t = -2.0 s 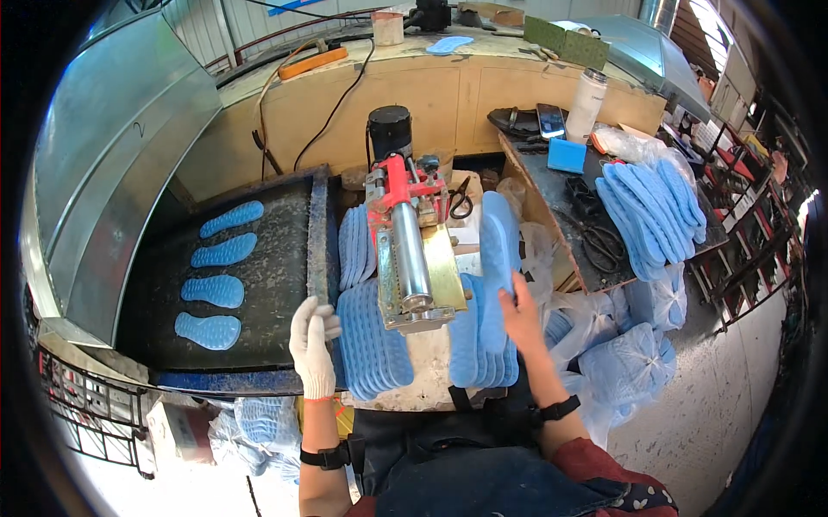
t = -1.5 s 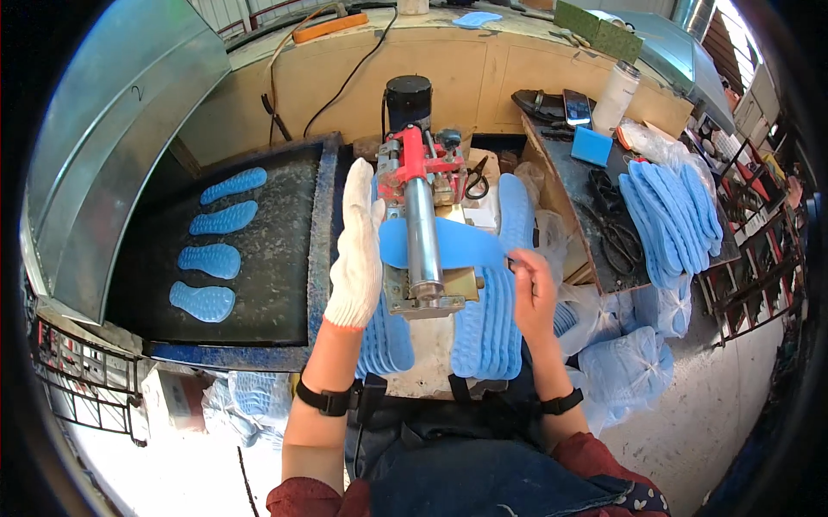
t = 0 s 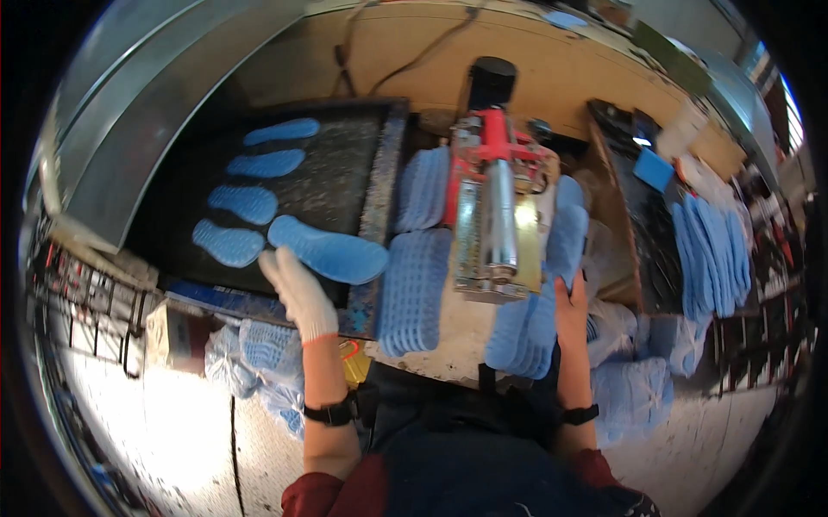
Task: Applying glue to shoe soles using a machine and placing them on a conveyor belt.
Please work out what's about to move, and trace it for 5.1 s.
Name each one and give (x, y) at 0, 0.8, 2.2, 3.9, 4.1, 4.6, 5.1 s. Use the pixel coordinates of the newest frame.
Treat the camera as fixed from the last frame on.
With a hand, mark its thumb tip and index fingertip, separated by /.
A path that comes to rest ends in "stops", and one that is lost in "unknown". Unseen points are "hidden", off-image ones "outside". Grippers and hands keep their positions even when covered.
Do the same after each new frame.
blue shoe sole: (329, 252) (308, 252) stops
blue shoe sole: (563, 256) (486, 228) (328, 211) (299, 211) stops
blue shoe sole: hidden hidden hidden (520, 227) (483, 223) (430, 282) (340, 162)
left hand: (290, 254)/(279, 246) (414, 188)/(409, 160) (282, 198)/(289, 202) (448, 213)/(443, 177) (428, 224)/(431, 197) (391, 262)/(426, 263) (333, 175)/(299, 155)
right hand: (558, 281)/(567, 263) (511, 297)/(530, 272) (518, 306)/(526, 294) (556, 290)/(555, 281) (492, 308)/(491, 303) (438, 310)/(444, 280) (451, 304)/(466, 284)

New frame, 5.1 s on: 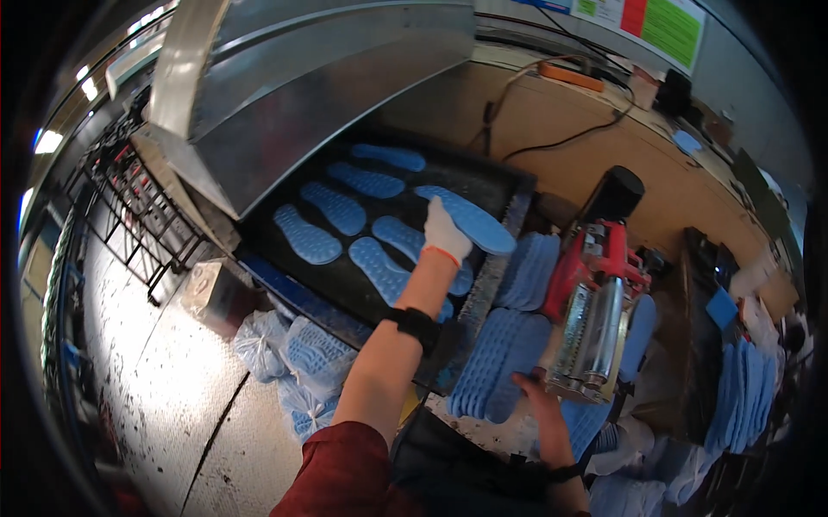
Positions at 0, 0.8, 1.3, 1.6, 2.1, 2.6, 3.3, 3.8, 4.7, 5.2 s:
blue shoe sole: (468, 218) (437, 215) stops
blue shoe sole: (520, 362) (630, 346) (600, 339) (584, 331) (512, 362) (464, 191) (449, 184) stops
blue shoe sole: hidden hidden hidden hidden hidden hidden (639, 370) (636, 347) (571, 331) (444, 335)
left hand: (460, 228)/(434, 195) (495, 278)/(503, 260) (592, 286)/(585, 246) (547, 289)/(547, 260) (502, 339)/(528, 353) (464, 177)/(446, 167) (505, 248)/(518, 239) (578, 278)/(581, 249) (548, 320)/(551, 299) (419, 294)/(450, 295)
right hand: (511, 382)/(530, 368) (644, 378)/(652, 352) (628, 377)/(652, 352) (582, 393)/(611, 375) (572, 403)/(580, 390) (570, 406)/(581, 397) (626, 386)/(634, 372) (627, 375)/(629, 347) (545, 400)/(547, 390) (500, 380)/(527, 355)

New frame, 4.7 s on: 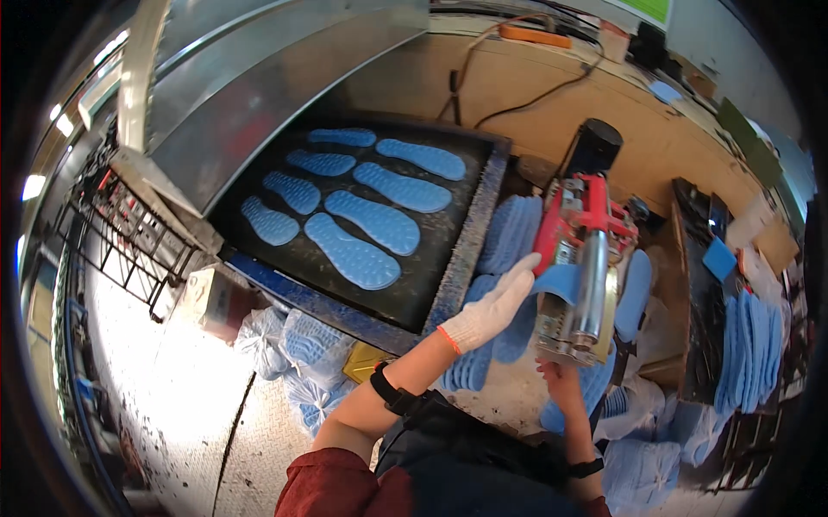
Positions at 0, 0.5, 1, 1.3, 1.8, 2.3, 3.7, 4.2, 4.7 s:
blue shoe sole: (546, 287) (408, 303) (313, 231) (279, 203) (243, 172) (243, 172) (243, 172) hidden hidden
blue shoe sole: hidden hidden hidden (533, 354) (616, 296) (582, 285) hidden hidden hidden
stack of blue soles: (472, 355) (472, 355) (472, 355) (472, 355) (472, 355) (472, 355) (472, 355) (472, 355) (451, 329)
left hand: (525, 279)/(530, 258) (389, 267)/(423, 265) (266, 181)/(281, 170) (312, 216)/(348, 205) (471, 230)/(507, 218) (539, 230)/(536, 209) (328, 172)/(349, 173) (414, 328)/(424, 309) (479, 285)/(474, 272)
right hand: (542, 364)/(543, 354) (493, 348)/(519, 319) (497, 350)/(527, 322) (539, 343)/(543, 333) (639, 329)/(644, 295) (617, 346)/(634, 327) (594, 394)/(603, 389) (580, 373)/(593, 356) (563, 373)/(610, 351)

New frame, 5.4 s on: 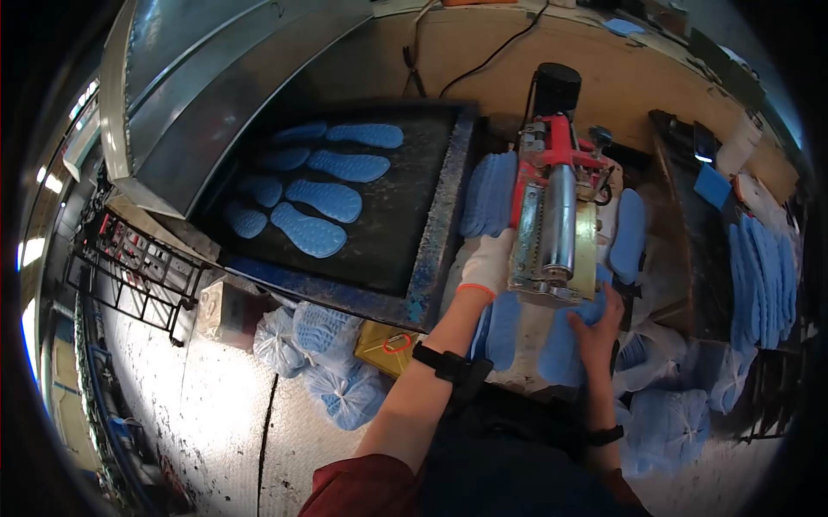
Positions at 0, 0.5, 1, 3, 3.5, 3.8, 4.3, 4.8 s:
blue shoe sole: hidden hidden hidden (564, 336) (582, 312) (605, 249) (594, 241) (514, 236)
stack of blue soles: (498, 326) (478, 309) (474, 305) (481, 305) stops
left hand: (503, 263)/(503, 241) (507, 263)/(516, 240) (509, 285)/(499, 256) outside (386, 292)/(412, 289) (420, 268)/(445, 240) (460, 166)/(515, 156) (478, 231)/(489, 206)
right hand: (574, 318)/(608, 285) (559, 316)/(574, 287) (552, 312)/(571, 285) (570, 310)/(582, 295) (589, 306)/(595, 300) (625, 281)/(630, 253) (615, 299)/(620, 294) (541, 313)/(545, 303)

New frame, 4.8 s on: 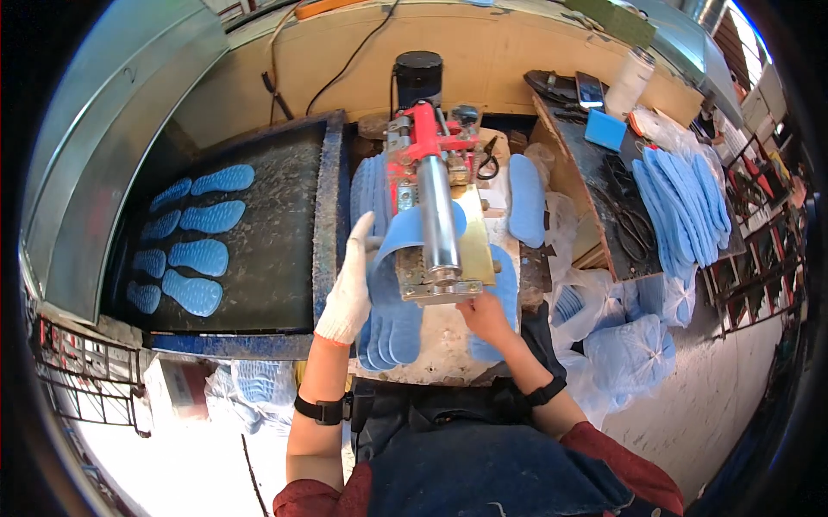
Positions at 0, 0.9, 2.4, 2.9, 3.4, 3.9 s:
blue shoe sole: (399, 246) (286, 274) (252, 283) stops
blue shoe sole: hidden (514, 282) (409, 252) (311, 262) (275, 239) (258, 238)
blue shoe sole: hidden hidden hidden hidden (494, 329) (496, 207)
left hand: (363, 249)/(370, 219) (243, 276)/(255, 271) (359, 256)/(390, 238) (255, 256)/(279, 237) (234, 234)/(240, 232) (316, 239)/(330, 207)
right hand: (458, 303)/(459, 292) (510, 275)/(516, 267) (484, 305)/(502, 271) (490, 301)/(502, 265) (492, 293)/(506, 271) (532, 226)/(520, 201)

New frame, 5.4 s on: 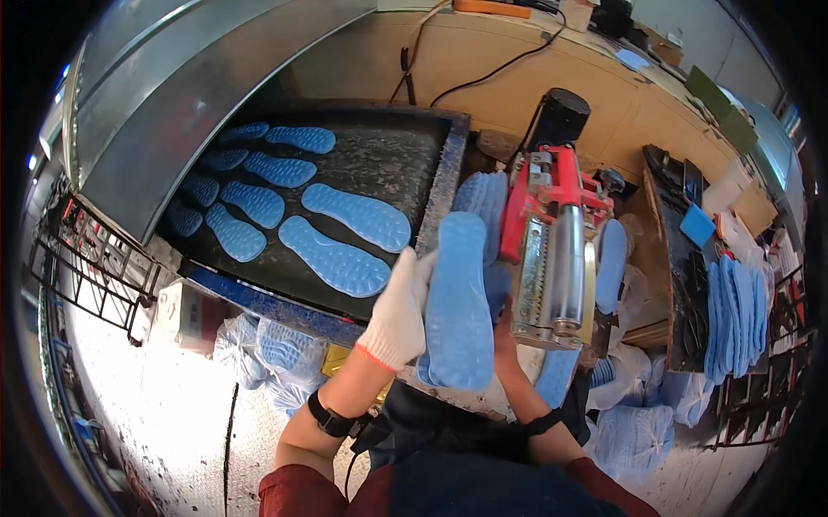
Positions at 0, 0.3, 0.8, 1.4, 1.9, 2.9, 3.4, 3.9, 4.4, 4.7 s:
blue shoe sole: (459, 301) (406, 186) (383, 175) stops
blue shoe sole: hidden (499, 331) (500, 365) (601, 275) (565, 260) (472, 318) (371, 139) stops
blue shoe sole: hidden hidden hidden (562, 372) (562, 372) (562, 372) (562, 372) (572, 355) (580, 358) (581, 357)
stack of blue soles: (464, 335) (464, 335) (464, 335) (464, 335) (464, 335) (464, 335) (464, 335) (464, 335) (472, 361) (478, 354)
left hand: (414, 250)/(461, 255) (392, 173)/(382, 162) (339, 138)/(339, 140) (436, 253)/(438, 227) (529, 223)/(521, 177) (449, 276)/(481, 278) (342, 126)/(363, 131) (487, 263)/(465, 233) (475, 308)/(462, 273) (479, 304)/(471, 270)
right hand: (470, 328)/(503, 297) (513, 321)/(521, 302) (522, 327)/(526, 312) (611, 307)/(618, 283) (600, 297)/(608, 269) (553, 344)/(565, 325) (553, 347)/(567, 333) (548, 339)/(572, 319) (552, 330)/(585, 311) (544, 325)/(564, 304)

